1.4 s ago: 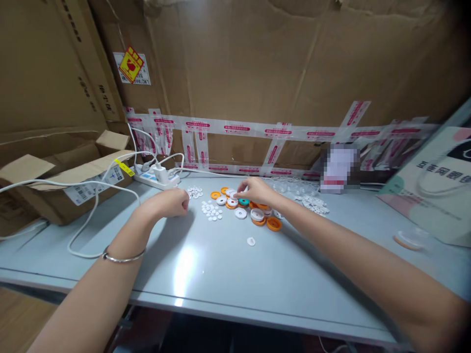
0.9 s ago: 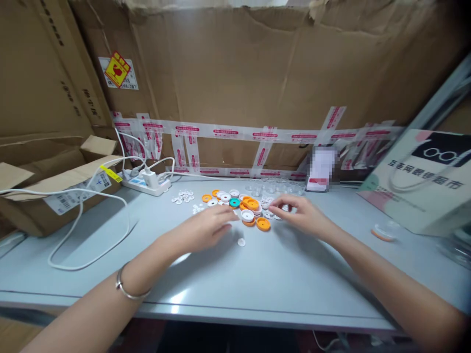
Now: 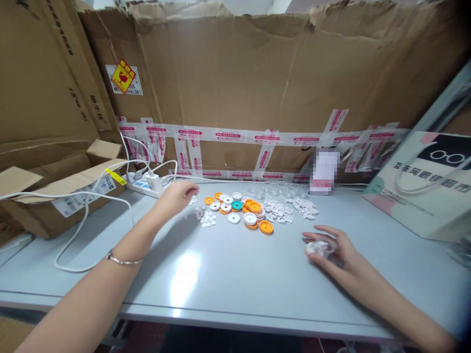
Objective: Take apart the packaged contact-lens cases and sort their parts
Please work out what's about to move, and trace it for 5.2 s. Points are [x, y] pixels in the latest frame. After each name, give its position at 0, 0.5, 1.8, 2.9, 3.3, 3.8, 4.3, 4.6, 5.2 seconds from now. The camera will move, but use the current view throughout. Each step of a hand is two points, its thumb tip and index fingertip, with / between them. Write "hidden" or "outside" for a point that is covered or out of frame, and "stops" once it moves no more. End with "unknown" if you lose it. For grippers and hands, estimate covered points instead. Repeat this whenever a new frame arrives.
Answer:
white and orange case lid: [315, 251] [246, 250] [245, 242] [242, 241] [244, 242] [248, 239] stops
clear plastic case cup: [322, 248] [249, 245] [270, 209] hidden hidden hidden hidden hidden hidden
white lens holder insert: [319, 248] [248, 247] [245, 237] [243, 236] [251, 218] [251, 201] [256, 198] [255, 208] [256, 217]
left hand: [196, 192]/[199, 193] [186, 196]/[189, 189] [252, 250]/[241, 247] [250, 251]/[242, 244] [254, 255]/[250, 243] [249, 217]/[253, 199] [253, 204]/[258, 196] [250, 211]/[257, 207] [251, 221]/[259, 216]
right hand: [312, 251]/[312, 229] [244, 261]/[245, 246] [270, 213]/[273, 199] [242, 222]/[242, 216] [249, 224]/[246, 219] [246, 210]/[241, 207] [258, 201]/[245, 198] [258, 204]/[246, 205] [255, 213]/[250, 214]

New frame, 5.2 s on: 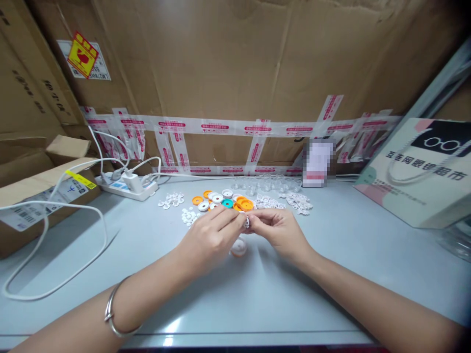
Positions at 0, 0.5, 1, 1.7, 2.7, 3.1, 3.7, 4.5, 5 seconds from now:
white lens holder insert: [247, 222] [245, 221] [227, 203] [240, 214] [243, 218] [244, 222] [243, 221] stops
left hand: [241, 228]/[250, 221] [242, 226]/[249, 217] [233, 205]/[233, 202] [237, 218]/[241, 215] [237, 228]/[250, 215] [237, 232]/[251, 222] [234, 226]/[247, 218] [239, 223]/[246, 216] [240, 224]/[246, 215]
right hand: [245, 218]/[239, 218] [242, 222]/[242, 220] [269, 194]/[267, 196] [240, 216]/[236, 214] [250, 213]/[238, 211] [249, 216]/[236, 216] [248, 218]/[236, 218] [247, 212]/[244, 216] [244, 216]/[249, 220]

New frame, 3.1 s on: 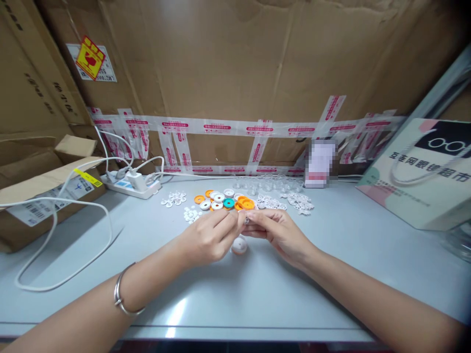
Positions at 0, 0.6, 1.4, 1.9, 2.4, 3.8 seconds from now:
white lens holder insert: [245, 220] [244, 219] [244, 215] [243, 216] [228, 203] hidden
left hand: [238, 229]/[251, 219] [235, 223]/[248, 216] [240, 221]/[247, 214] [241, 221]/[246, 213] [228, 209]/[230, 200] [243, 259]/[241, 240]
right hand: [250, 214]/[237, 214] [248, 216]/[237, 216] [248, 210]/[245, 215] [244, 213]/[250, 218] [275, 197]/[273, 200] [294, 194]/[300, 194]

